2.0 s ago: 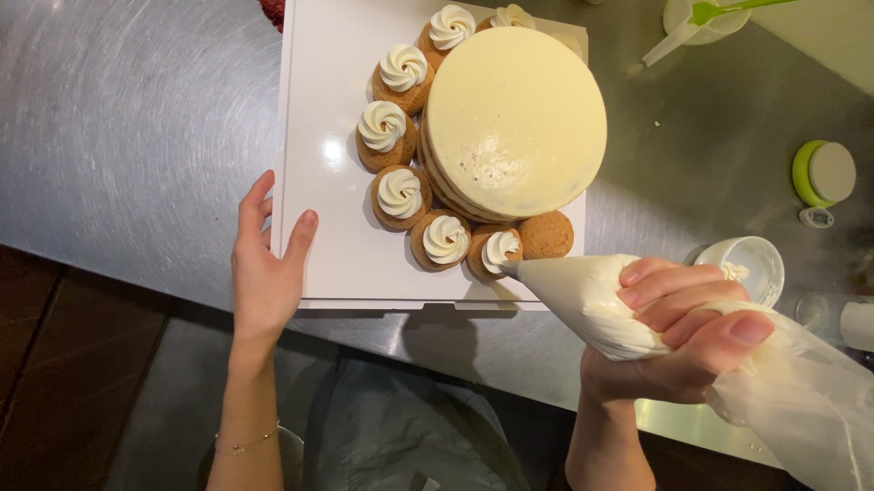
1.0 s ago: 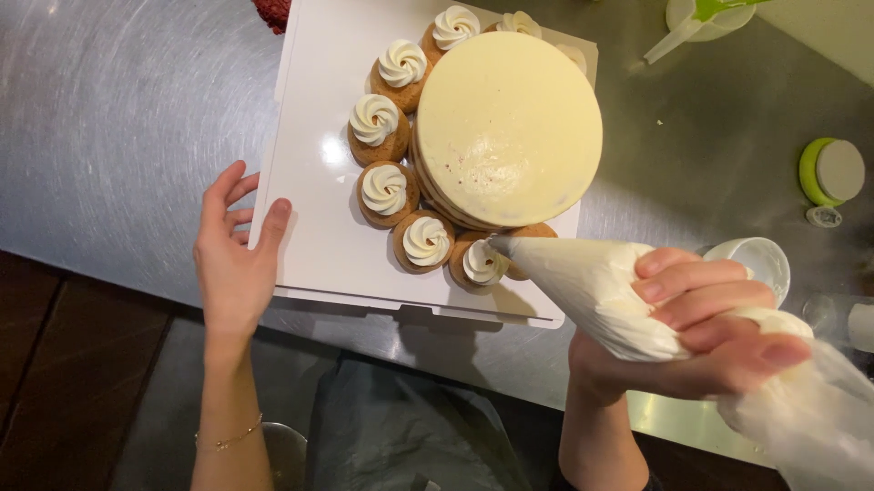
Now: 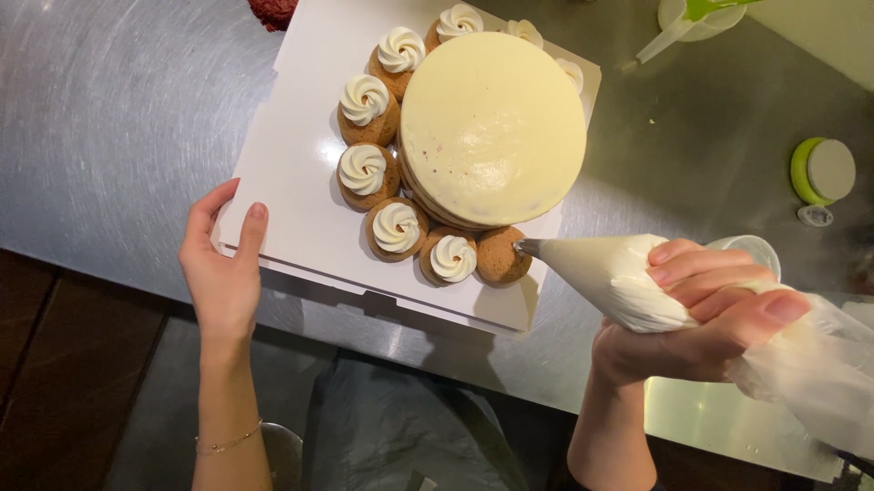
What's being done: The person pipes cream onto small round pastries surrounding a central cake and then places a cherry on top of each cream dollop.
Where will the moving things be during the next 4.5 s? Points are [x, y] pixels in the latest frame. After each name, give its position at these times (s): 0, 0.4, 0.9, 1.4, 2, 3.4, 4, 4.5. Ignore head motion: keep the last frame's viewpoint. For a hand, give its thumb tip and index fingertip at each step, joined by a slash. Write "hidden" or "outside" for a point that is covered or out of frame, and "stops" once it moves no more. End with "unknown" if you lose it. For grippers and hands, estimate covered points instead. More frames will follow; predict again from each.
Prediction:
white cake board with cake and cream puffs: [415, 153] [417, 154] [417, 154] [414, 153] [410, 153] [405, 141] [401, 135] [401, 135]
piping bag of white cream: [690, 300] [684, 301] [678, 319] [684, 332] [697, 315] outside outside outside
left hand: [259, 207]/[240, 186] [260, 207]/[241, 185] [259, 208]/[242, 184] [259, 207]/[240, 185] [257, 209]/[238, 187] [523, 313]/[516, 299] outside outside
right hand: [799, 311]/[696, 323] [791, 321]/[696, 326] [780, 334]/[682, 345] [781, 345]/[688, 360] [797, 332]/[697, 346] outside outside outside

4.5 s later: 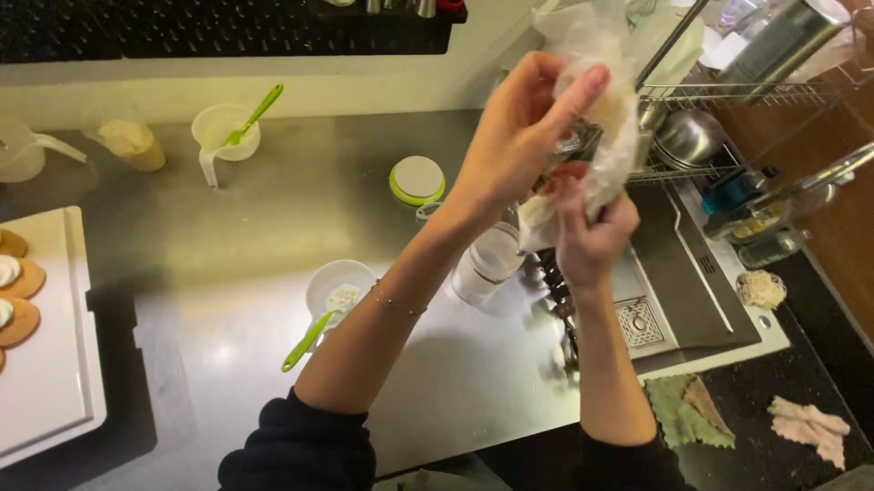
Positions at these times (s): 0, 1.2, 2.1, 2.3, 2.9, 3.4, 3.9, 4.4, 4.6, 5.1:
piping bag of white cream: [594, 143] [525, 219] [501, 271] [488, 291] [475, 308] stops
green spatula with white cream: [314, 334] [314, 334] [314, 334] [314, 334] [314, 334] [314, 334] [392, 308] [512, 303] [528, 333] [368, 300]
left hand: [597, 90]/[579, 100] [478, 234]/[471, 236] [425, 272]/[435, 277] [416, 280]/[432, 280] [422, 291]/[438, 303] [315, 398]/[321, 406] [324, 335]/[320, 321] [368, 333]/[345, 319] [339, 348]/[320, 332] [329, 393]/[318, 375]
right hand: [553, 186]/[559, 180] [590, 194]/[585, 215] [577, 257]/[566, 258] [541, 279]/[534, 279] [525, 314]/[521, 319] [385, 357]/[357, 378] [398, 364]/[396, 343] [538, 342]/[543, 316] [557, 376]/[563, 349] [409, 339]/[400, 305]

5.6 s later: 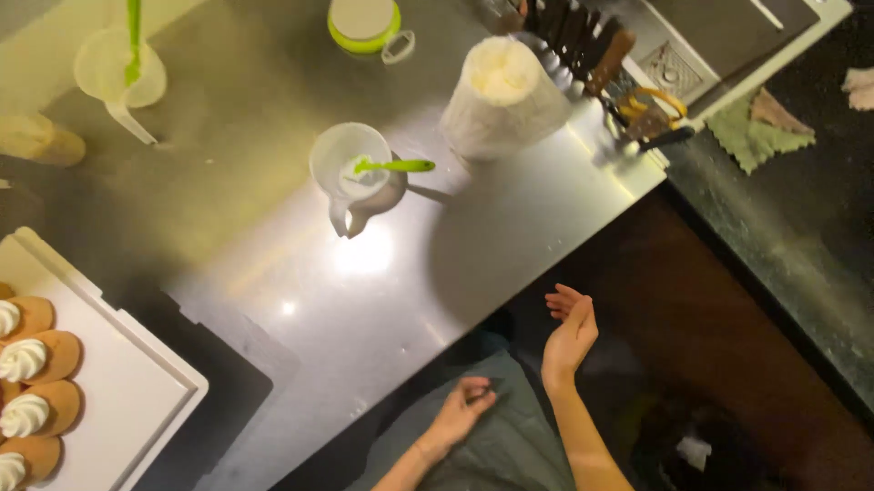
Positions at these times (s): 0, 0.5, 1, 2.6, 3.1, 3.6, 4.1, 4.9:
steel fridge door: hidden [469, 316] [605, 312] [638, 311] [578, 332] hidden hidden hidden
clear plastic clamshell of berries: hidden hidden hidden hidden [485, 432] [350, 346] [322, 306] [315, 297]
left hand: [482, 383]/[480, 384] [419, 361]/[408, 360] [506, 427]/[505, 433] [413, 288]/[409, 285] [464, 462]/[452, 482] [315, 366]/[302, 372] [361, 346]/[313, 308] [224, 282]/[207, 262]
right hand: [585, 298]/[553, 287] [591, 354]/[560, 352] [618, 344]/[612, 341] [689, 325]/[696, 339] [551, 379]/[590, 353] [395, 345]/[390, 329] [352, 331]/[364, 302] [349, 314]/[359, 277]

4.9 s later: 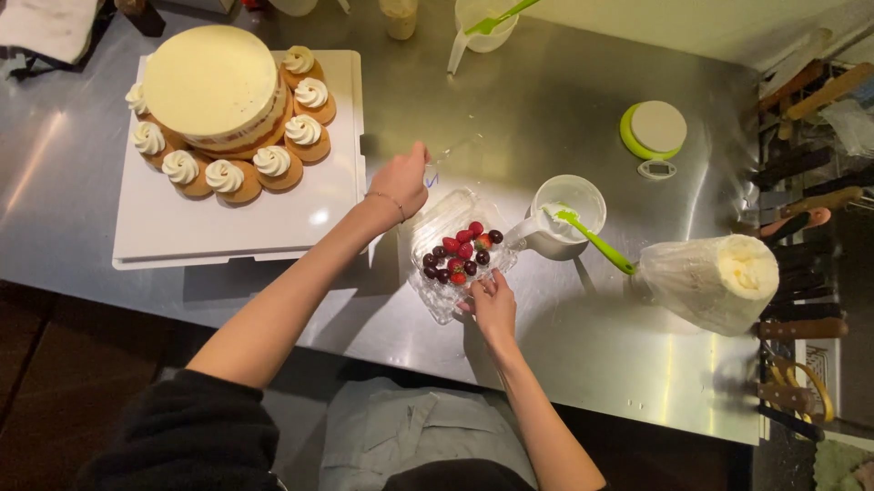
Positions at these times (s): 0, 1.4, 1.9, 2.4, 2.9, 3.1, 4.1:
dark red cherry: hidden [329, 259] [153, 234] [170, 237] [178, 242] [148, 232] [165, 168]
left hand: [418, 188]/[424, 166] [297, 248]/[335, 247] [156, 242]/[146, 215] [160, 244]/[169, 227] [155, 246]/[160, 229] [145, 245]/[128, 219] [174, 177]/[157, 166]
right hand: [470, 289]/[491, 272] [343, 239]/[350, 236] [173, 234]/[182, 216] [173, 234]/[184, 221] [189, 238]/[204, 223] [157, 239]/[175, 212] [276, 182]/[273, 168]

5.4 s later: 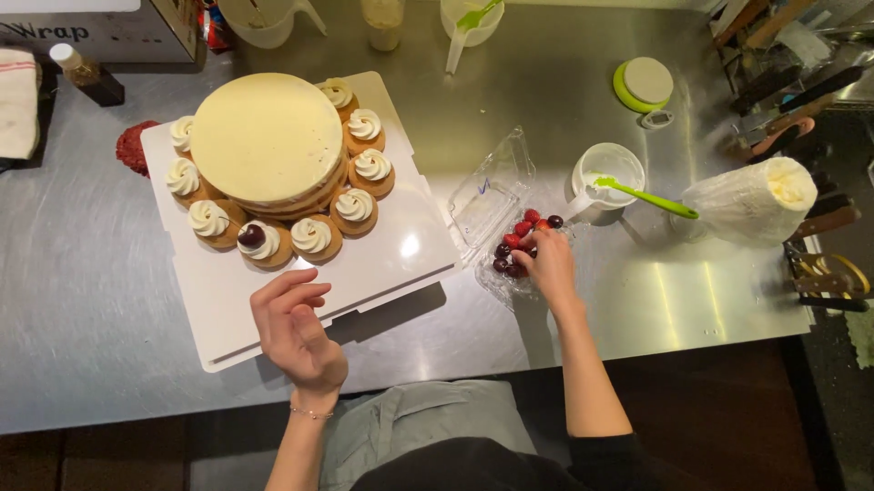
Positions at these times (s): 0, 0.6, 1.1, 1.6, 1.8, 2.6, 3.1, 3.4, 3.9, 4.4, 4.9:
dark red cherry: hidden hidden hidden [509, 251] [513, 255] [440, 262] [439, 256] [389, 221] [354, 199] stops
left hand: [295, 305]/[328, 289] [479, 280]/[480, 271] [433, 291]/[441, 286] [433, 288]/[438, 280] [479, 293]/[477, 266] [462, 269]/[444, 240] [444, 277]/[429, 245] [390, 260]/[365, 227] [293, 307]/[292, 291] [288, 309]/[287, 298] [319, 309]/[327, 289]
right hand: [515, 255]/[522, 247] [541, 240]/[546, 236] [520, 258]/[528, 255] [508, 266]/[506, 249] [514, 266]/[506, 243] [520, 244]/[526, 210] [446, 264]/[448, 237] [389, 228]/[398, 204] [356, 205]/[364, 189] [359, 201]/[367, 186] [549, 259]/[546, 250]

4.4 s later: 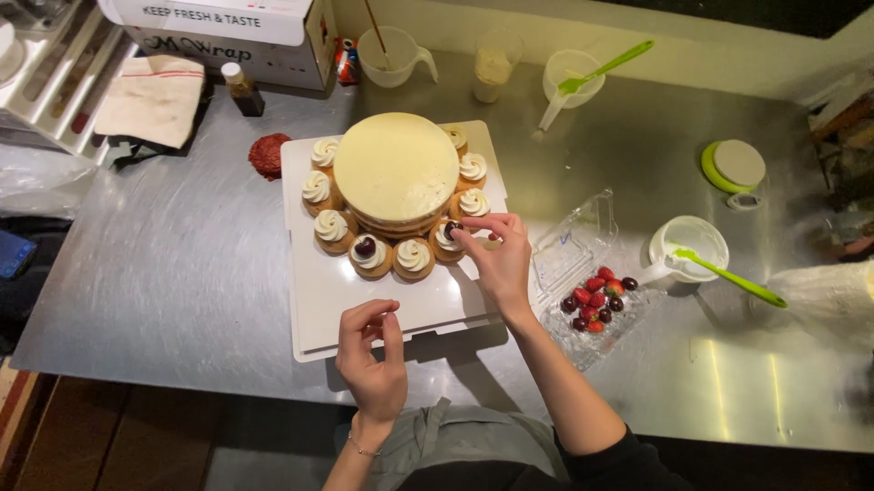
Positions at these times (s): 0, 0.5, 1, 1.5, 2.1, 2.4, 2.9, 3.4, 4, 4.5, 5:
dark red cherry: hidden [578, 324] [587, 306] [528, 283] [505, 255] [522, 268] [581, 327] hidden hidden hidden hidden
dark red cherry: hidden hidden hidden hidden hidden hidden hidden hidden [532, 277] [511, 263] [480, 155]
left hand: [389, 317]/[390, 307] [413, 323]/[419, 306] [446, 319]/[449, 305] [537, 298]/[533, 264] [494, 255]/[506, 243] [512, 268]/[517, 252] [515, 306]/[514, 289] [502, 305]/[506, 290] [547, 295]/[536, 262] [522, 275]/[506, 249] [359, 337]/[339, 327]
right hand: [457, 232]/[466, 220] [618, 320]/[615, 310] [581, 318]/[585, 303] [560, 293]/[538, 278] [524, 268]/[532, 236] [525, 277]/[532, 256] [586, 326]/[595, 318] [626, 303]/[624, 307] [587, 274]/[568, 268] [521, 276]/[524, 257] [485, 158]/[489, 149]

